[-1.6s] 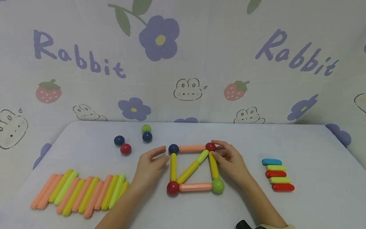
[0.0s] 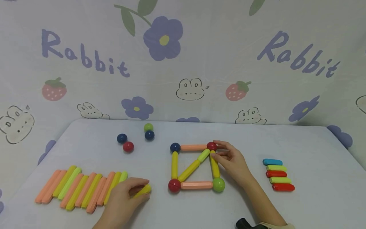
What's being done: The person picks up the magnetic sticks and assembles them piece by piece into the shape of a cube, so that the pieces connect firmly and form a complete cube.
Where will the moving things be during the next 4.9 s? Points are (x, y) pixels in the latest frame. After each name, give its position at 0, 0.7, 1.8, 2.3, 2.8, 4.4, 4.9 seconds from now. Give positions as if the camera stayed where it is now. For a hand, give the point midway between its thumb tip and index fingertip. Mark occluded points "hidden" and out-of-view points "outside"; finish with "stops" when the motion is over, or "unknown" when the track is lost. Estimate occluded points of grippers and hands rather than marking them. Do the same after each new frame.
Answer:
long yellow magnetic stick: (141, 193) (169, 144) (174, 134) stops
red magnetic ball: (129, 147) (129, 147) hidden (129, 146) (133, 149) (166, 115) (173, 118)
left hand: (156, 181) (175, 135) (156, 121) (139, 137) (145, 146) (172, 115) (179, 117)

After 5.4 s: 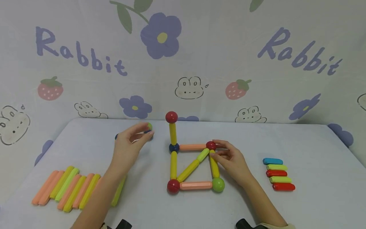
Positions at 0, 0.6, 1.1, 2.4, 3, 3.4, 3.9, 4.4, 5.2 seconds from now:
long light green magnetic stick: (118, 192) (118, 192) (129, 193) (173, 173) stops
dark blue magnetic ball: (149, 134) (149, 134) (149, 134) (149, 134) (149, 134) (148, 135) (149, 139) (150, 142) (169, 157)
left hand: (157, 128) (134, 163) (146, 180) (180, 160) (158, 122) (157, 129) (158, 136) (160, 138) (177, 154)

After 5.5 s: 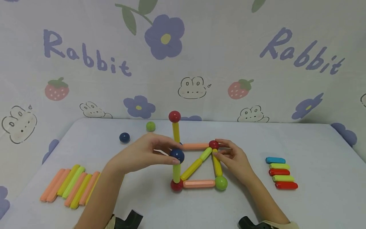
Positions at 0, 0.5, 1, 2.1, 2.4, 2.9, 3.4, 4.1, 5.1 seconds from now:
long yellow magnetic stick: (117, 187) (117, 187) (117, 187) (133, 190) (147, 165) (162, 129) (174, 134) stops
long peach magnetic stick: (109, 192) (109, 192) (109, 192) (109, 192) (109, 192) hidden hidden hidden (116, 185)
left hand: (184, 153) (171, 149) (138, 156) (150, 172) (158, 150) (164, 117) (176, 123) (170, 131) (132, 168)

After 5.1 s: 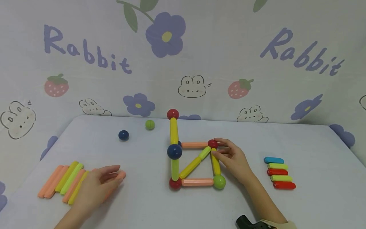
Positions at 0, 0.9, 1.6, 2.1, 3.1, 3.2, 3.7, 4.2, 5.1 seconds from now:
long peach magnetic stick: (114, 183) (132, 181) (177, 199) (200, 188) (195, 184) (196, 186) (191, 204) (149, 192) (166, 159)
short blue magnetic stick: (274, 160) (272, 158) (266, 154) (244, 150) (215, 173) (215, 173) (216, 186) (165, 184) (157, 137)
left hand: (131, 166) (149, 169) (191, 188) (209, 178) (205, 173) (204, 175) (204, 188) (165, 182) (167, 145)
right hand: (214, 143) (255, 152) (258, 151) (235, 148) (209, 169) (209, 165) (214, 145) stops

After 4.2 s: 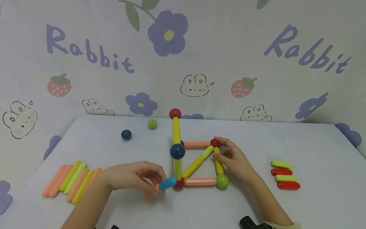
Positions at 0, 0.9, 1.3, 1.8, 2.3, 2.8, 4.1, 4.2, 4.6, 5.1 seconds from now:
long light green magnetic stick: (178, 169) (178, 169) (178, 169) (178, 169) (178, 169) (186, 168) (184, 174) (184, 174) (192, 164) (190, 168)
dark blue magnetic ball: (177, 151) (177, 151) (177, 151) (177, 151) (177, 151) (196, 152) (189, 157) (190, 157) (207, 146) (204, 151)
long yellow magnetic stick: (177, 130) (177, 130) (177, 130) (177, 130) (177, 130) (183, 134) (185, 141) (188, 141) (191, 134) (188, 135)
long peach magnetic stick: (152, 192) (169, 159) (172, 160) (174, 160) (173, 160) (175, 160) stops
short blue magnetic stick: (168, 184) (159, 137) (170, 135) (172, 132) (172, 134) (173, 134) stops
left hand: (168, 182) (170, 144) (175, 143) (178, 133) (178, 118) stops
right hand: (214, 144) (214, 144) (214, 144) (214, 144) (214, 144) (214, 144) (189, 150) (190, 149) (199, 142) (194, 142)

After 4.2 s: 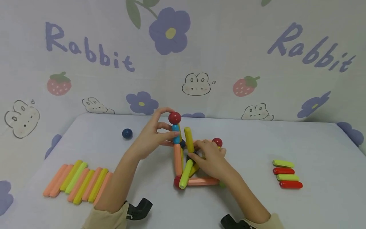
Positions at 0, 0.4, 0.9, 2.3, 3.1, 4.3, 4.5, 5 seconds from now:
long yellow magnetic stick: (180, 134) (180, 134) (180, 134) hidden (179, 132) (219, 127) stops
red magnetic ball: (175, 118) (175, 118) (175, 117) (174, 118) (173, 118) (222, 110) stops
long light green magnetic stick: (186, 174) (194, 164) (193, 169) (178, 173) (179, 173) (180, 125) stops
dark blue magnetic ball: (192, 157) (209, 146) (207, 152) (177, 158) (177, 158) (180, 109) stops
long yellow magnetic stick: (189, 140) (193, 133) (190, 135) (176, 136) (175, 136) (201, 110) stops
long peach magnetic stick: (178, 160) (178, 160) (179, 160) hidden hidden (193, 129) stops
short blue magnetic stick: (176, 134) (176, 134) (177, 134) hidden hidden (210, 118) stops
left hand: (180, 122) (180, 122) (178, 120) (174, 121) (175, 150) (185, 132) (183, 131) (147, 146)
right hand: (192, 148) (201, 142) (196, 142) (179, 151) (207, 136) (218, 162) (217, 162) (218, 145)

